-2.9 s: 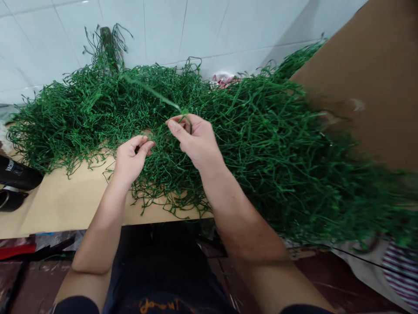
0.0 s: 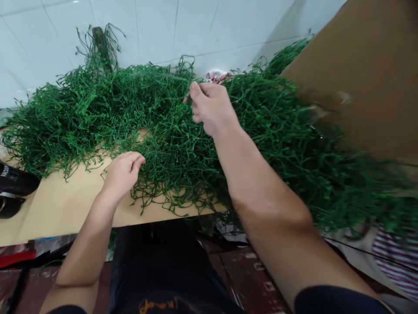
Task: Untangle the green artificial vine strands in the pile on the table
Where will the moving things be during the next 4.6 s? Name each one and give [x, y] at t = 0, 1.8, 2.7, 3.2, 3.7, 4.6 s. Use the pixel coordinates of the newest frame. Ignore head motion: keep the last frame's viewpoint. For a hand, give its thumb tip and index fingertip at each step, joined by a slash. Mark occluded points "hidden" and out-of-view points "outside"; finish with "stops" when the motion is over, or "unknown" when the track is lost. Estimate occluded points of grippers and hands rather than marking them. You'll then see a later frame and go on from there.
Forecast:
left hand: [142, 164]/[144, 170] [120, 132]/[122, 138] unknown
right hand: [188, 82]/[187, 104] [234, 89]/[225, 127] [152, 170]/[149, 173] [139, 197]/[139, 196] [101, 136]/[104, 125] [36, 49]/[57, 68]

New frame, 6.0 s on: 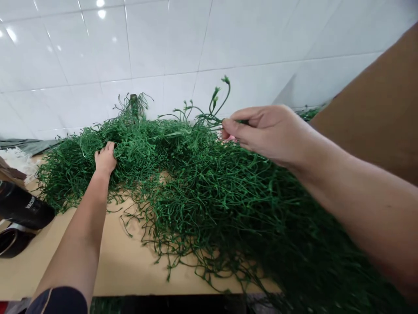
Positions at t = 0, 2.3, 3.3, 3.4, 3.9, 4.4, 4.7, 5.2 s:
branched green vine sprig with buds: [202, 118] [150, 228] [167, 213] [166, 212] [166, 197] [155, 185] [152, 186] [151, 188]
left hand: [113, 157]/[116, 145] [147, 236]/[152, 241] [180, 231]/[186, 255] [191, 245]/[194, 272] [185, 239]/[182, 235] [164, 176]/[164, 184] [146, 175]/[152, 177] [150, 181]/[151, 184]

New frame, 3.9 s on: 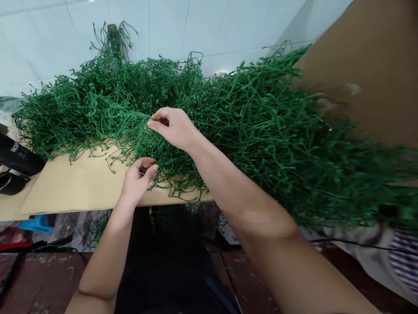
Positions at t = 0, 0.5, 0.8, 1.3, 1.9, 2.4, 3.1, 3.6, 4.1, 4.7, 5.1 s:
branched green vine sprig with buds: [138, 129] [129, 122] [127, 124] [126, 125] [128, 129] [114, 127] [130, 126] [130, 126] [106, 123] [129, 127] [112, 125]
left hand: [155, 164]/[154, 163] [137, 111]/[139, 121] [121, 113]/[127, 116] [125, 120]/[126, 123] [128, 126]/[129, 130] [120, 126]/[121, 130] [139, 125]/[136, 128] [136, 123]/[137, 125] [109, 122]/[113, 128] [133, 125]/[136, 127] [115, 123]/[117, 127]
right hand: [146, 128]/[148, 130] [136, 131]/[135, 120] [139, 129]/[143, 126] [138, 130]/[139, 137] [143, 143]/[147, 153] [147, 161]/[153, 176] [139, 140]/[143, 142] [142, 137]/[145, 144] [140, 163]/[141, 174] [140, 132]/[143, 136] [145, 156]/[151, 169]

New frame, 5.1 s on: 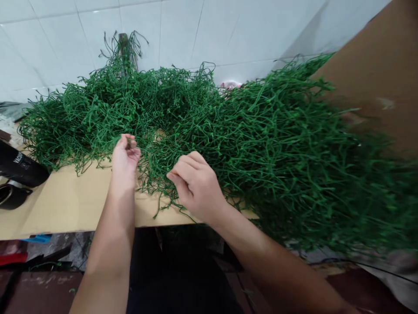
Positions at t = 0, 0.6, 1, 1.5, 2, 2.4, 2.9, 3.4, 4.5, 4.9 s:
branched green vine sprig with buds: [124, 135] [145, 138] [122, 132] [148, 137] [147, 135] [149, 134] [147, 140] [151, 136] [157, 134] [159, 133]
left hand: [126, 133]/[129, 137] [148, 135]/[153, 138] [126, 134]/[128, 136] [165, 138]/[167, 142] [163, 139]/[162, 151] [152, 129]/[149, 155] [154, 140]/[151, 143] [156, 130]/[156, 144] [158, 137]/[154, 142] [162, 136]/[160, 142]
right hand: [167, 174]/[174, 188] [153, 158]/[155, 158] [158, 179]/[161, 190] [200, 133]/[197, 132] [151, 128]/[159, 147] [163, 142]/[165, 149] [159, 159]/[160, 161] [167, 155]/[166, 162] [172, 151]/[172, 154] [198, 140]/[192, 140]

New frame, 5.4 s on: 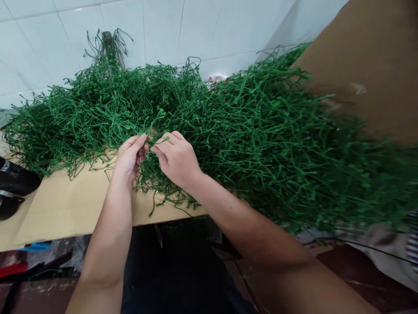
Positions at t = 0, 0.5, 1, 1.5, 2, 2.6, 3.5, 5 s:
branched green vine sprig with buds: [149, 133] [148, 132] [115, 127] [141, 133] [110, 129] [135, 131] [141, 131] [133, 128]
left hand: [149, 132]/[147, 139] [147, 134]/[145, 140] [121, 130]/[122, 139] [149, 141]/[140, 150] [118, 129]/[119, 141] [138, 142]/[133, 152] [135, 131]/[142, 140] [137, 130]/[138, 129]
right hand: [153, 148]/[153, 156] [150, 149]/[154, 159] [167, 160]/[164, 169] [143, 151]/[140, 149] [152, 187]/[142, 191] [143, 148]/[143, 139] [157, 144]/[155, 152] [192, 120]/[189, 141]

